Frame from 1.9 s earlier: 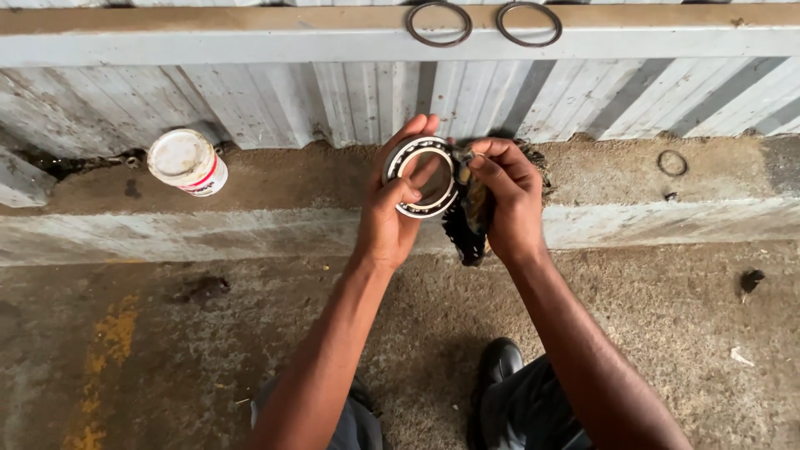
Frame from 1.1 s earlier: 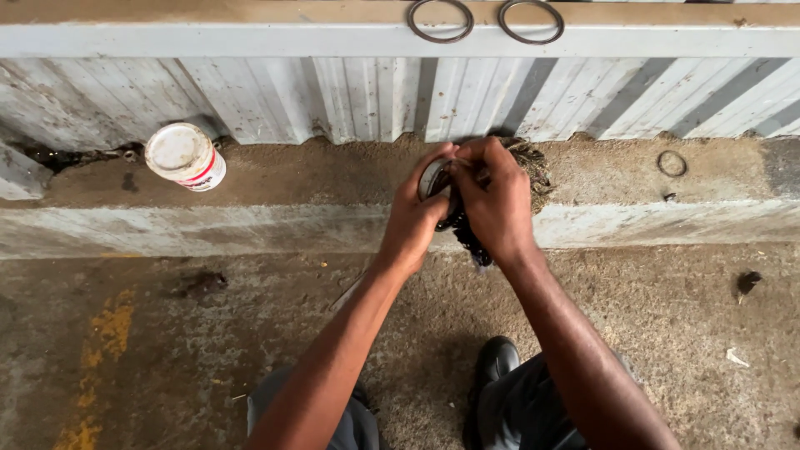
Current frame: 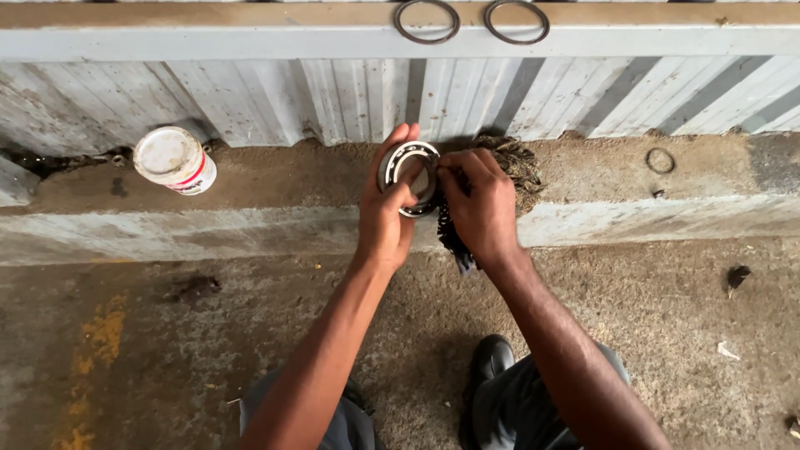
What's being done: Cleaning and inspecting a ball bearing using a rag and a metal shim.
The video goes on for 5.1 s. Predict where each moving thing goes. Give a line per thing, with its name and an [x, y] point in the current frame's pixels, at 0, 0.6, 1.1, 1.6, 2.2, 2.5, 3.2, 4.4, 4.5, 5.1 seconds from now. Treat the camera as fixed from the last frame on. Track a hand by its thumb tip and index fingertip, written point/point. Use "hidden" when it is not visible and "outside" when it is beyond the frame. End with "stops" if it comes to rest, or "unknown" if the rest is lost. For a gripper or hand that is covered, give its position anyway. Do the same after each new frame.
steel ball bearing: [411, 179] [426, 188] [414, 189] [416, 194] [427, 203] [420, 198] [402, 216] [406, 222] [406, 218] [427, 199]
dark patterned rag: [452, 231] [450, 233] [460, 247] [442, 228] [458, 247] [455, 251] [433, 258] [434, 276] [436, 284] [435, 252]
left hand: [414, 202]/[404, 129] [431, 213]/[440, 147] [425, 191]/[416, 143] [425, 211]/[432, 157] [431, 204]/[439, 159] [378, 156]/[432, 147] [425, 180]/[441, 189] [425, 185]/[444, 194] [424, 180]/[442, 193] [416, 171]/[441, 185]
right hand: [444, 172]/[446, 161] [445, 171]/[446, 164] [447, 183]/[448, 179] [422, 189]/[423, 186] [444, 171]/[444, 168] [439, 174]/[445, 167] [413, 197]/[414, 187] [411, 197]/[417, 190] [413, 194]/[420, 188] [448, 189]/[441, 188]

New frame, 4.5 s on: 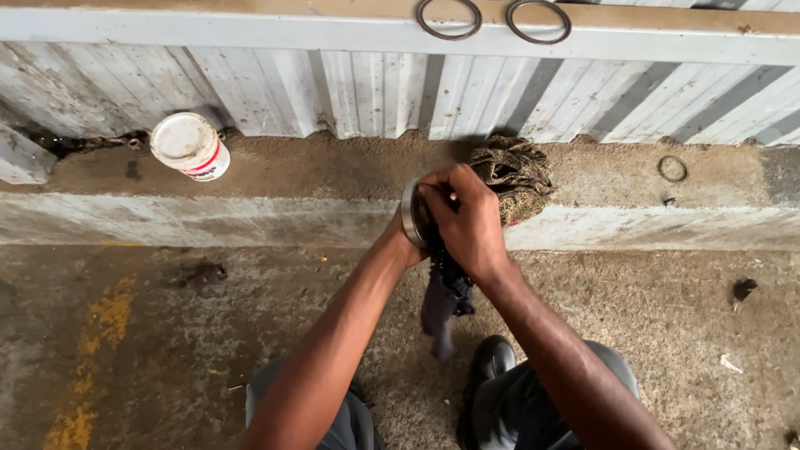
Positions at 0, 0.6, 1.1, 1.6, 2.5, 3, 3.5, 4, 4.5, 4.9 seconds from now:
steel ball bearing: [416, 215] [440, 196] [443, 190] [440, 189] [421, 158] [423, 167] [444, 179] [440, 177] [445, 193] [410, 170]
dark patterned rag: [445, 281] [445, 249] [463, 250] [458, 253] [480, 190] [473, 208] [473, 222] [487, 203] [495, 206] [459, 191]
left hand: [436, 177]/[454, 191] [430, 168]/[454, 183] [456, 215]/[462, 206] [450, 215]/[458, 206] [377, 138]/[429, 128] [383, 142]/[429, 131] [422, 159]/[452, 152] [422, 161]/[447, 146] [431, 169]/[462, 175] [379, 143]/[424, 139]
right hand: [426, 190]/[434, 185] [461, 188]/[454, 186] [468, 176]/[466, 173] [453, 188]/[456, 187] [514, 142]/[507, 125] [504, 150]/[497, 147] [475, 159]/[474, 151] [507, 144]/[509, 122] [508, 147]/[509, 145] [492, 181]/[488, 174]

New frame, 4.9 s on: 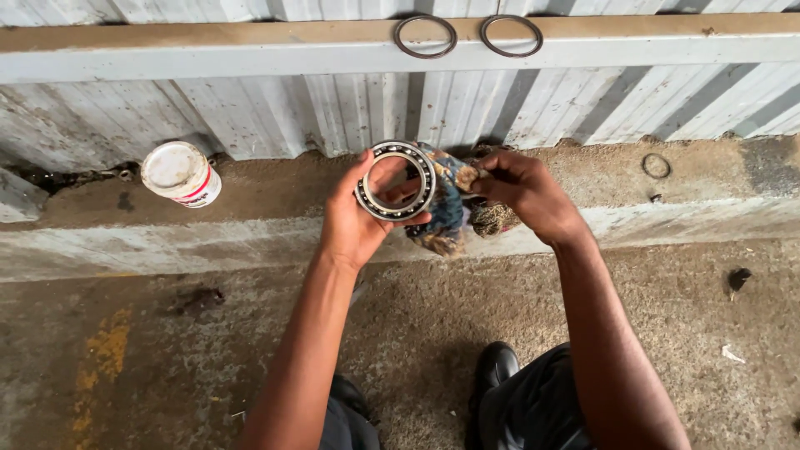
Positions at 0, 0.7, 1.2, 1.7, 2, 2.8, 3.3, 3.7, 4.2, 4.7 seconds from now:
steel ball bearing: [395, 181] [417, 187] [423, 190] [423, 191] [421, 192] [414, 187] [412, 191] [407, 180] [413, 180] [422, 192]
dark patterned rag: [445, 200] [478, 218] [463, 242] [453, 242] [458, 246] [434, 216] [432, 210] [475, 223] [464, 233] [459, 245]
left hand: [363, 157]/[408, 151] [418, 185]/[425, 167] [433, 199]/[439, 178] [431, 210]/[443, 196] [428, 205]/[433, 188] [424, 205]/[430, 184] [418, 207]/[421, 175] [409, 180]/[414, 158] [402, 173]/[420, 150] [416, 184]/[432, 168]
right hand: [476, 188]/[473, 181] [463, 164]/[468, 167] [447, 171]/[451, 165] [444, 175]/[445, 174] [439, 175]/[437, 164] [439, 181]/[432, 165] [434, 179]/[437, 167] [479, 156]/[468, 149] [454, 166]/[445, 158] [449, 169]/[456, 170]

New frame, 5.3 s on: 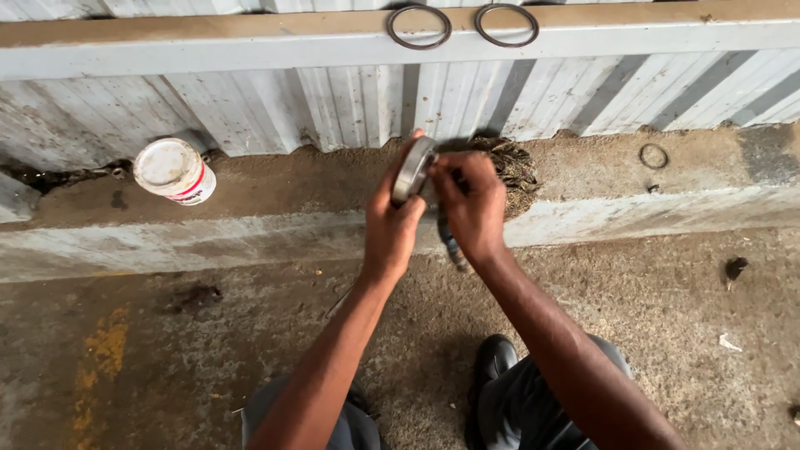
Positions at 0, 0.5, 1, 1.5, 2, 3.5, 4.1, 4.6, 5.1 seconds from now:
steel ball bearing: [412, 171] [422, 178] [409, 180] [416, 185] [411, 183] [410, 193] [404, 189] stops
dark patterned rag: [450, 238] [459, 255] [448, 242] [446, 252] [437, 270] [444, 250] [437, 251] [449, 259] [434, 244]
left hand: [421, 205]/[416, 143] [442, 205]/[426, 148] [416, 187]/[407, 141] [420, 197]/[421, 152] [413, 190]/[414, 153] [418, 197]/[410, 157] [405, 191]/[399, 150] [408, 179]/[399, 145] [403, 196]/[394, 145]
right hand: [439, 168]/[444, 165] [446, 170]/[457, 160] [435, 166]/[435, 155] [433, 173]/[435, 167] [421, 181]/[423, 176] [428, 182]/[424, 164] [427, 183]/[417, 162] [432, 176]/[431, 166] [427, 176]/[423, 160]

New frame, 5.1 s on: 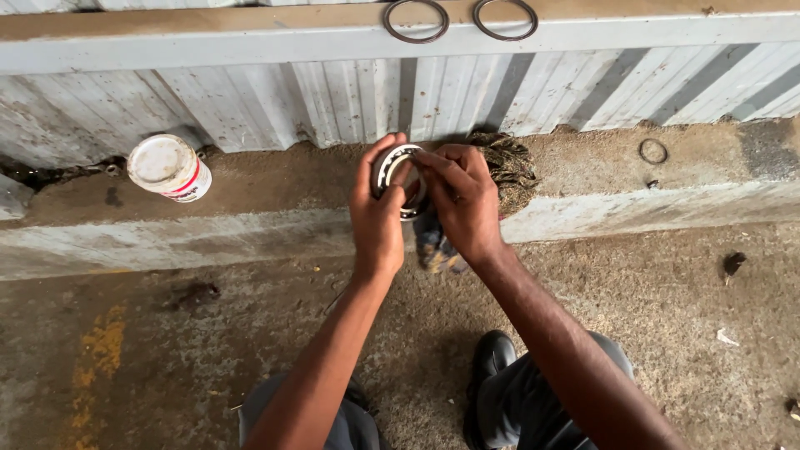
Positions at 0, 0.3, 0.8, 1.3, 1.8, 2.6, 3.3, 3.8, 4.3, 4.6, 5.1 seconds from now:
steel ball bearing: [402, 181] [407, 184] [403, 185] [392, 176] [407, 181] [399, 183] [420, 187] [415, 200] stops
dark patterned rag: [435, 241] [433, 244] [426, 238] [456, 233] [435, 248] [439, 248] [449, 239] [455, 239] [442, 247] [440, 247] [446, 260]
left hand: [403, 193]/[394, 140] [412, 191]/[411, 150] [400, 194]/[399, 146] [390, 187]/[383, 136] [407, 190]/[398, 141] [401, 181]/[393, 145] [415, 193]/[418, 147] [400, 164]/[402, 172] [395, 162]/[397, 172] stops
right hand: [428, 171]/[424, 155] [433, 169]/[433, 163] [421, 175]/[419, 160] [445, 166]/[438, 165] [434, 168]/[437, 161] [430, 178]/[427, 169] [446, 170]/[438, 167] [435, 184]/[427, 174] [438, 171]/[432, 170] [435, 170]/[429, 176] [432, 165]/[440, 186]

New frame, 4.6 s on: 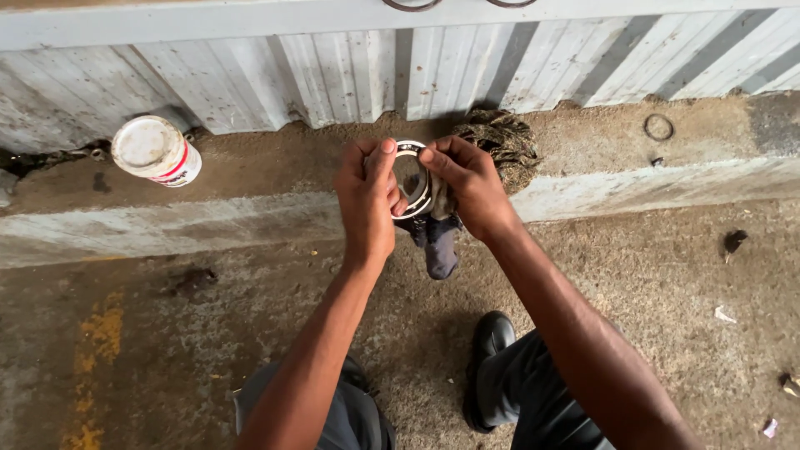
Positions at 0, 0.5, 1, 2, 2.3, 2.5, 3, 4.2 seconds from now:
steel ball bearing: [404, 179] [407, 180] [392, 173] [400, 175] [402, 174] [394, 171] [394, 172] [382, 164]
dark patterned rag: [435, 231] [441, 245] [419, 228] [433, 232] [416, 231] [426, 226] [425, 224] [417, 239]
left hand: [386, 144]/[387, 157] [387, 143]/[387, 153] [360, 136]/[363, 159] [372, 138]/[385, 162] [373, 140]/[390, 164] [365, 137]/[382, 161] [373, 142]/[386, 162] [354, 137]/[371, 151]
right hand: [429, 150]/[423, 157] [426, 145]/[434, 167] [425, 161]/[414, 157] [428, 153]/[416, 146] [425, 153]/[440, 157] [423, 165]/[423, 148] [417, 165]/[416, 151] [413, 166]/[413, 158]

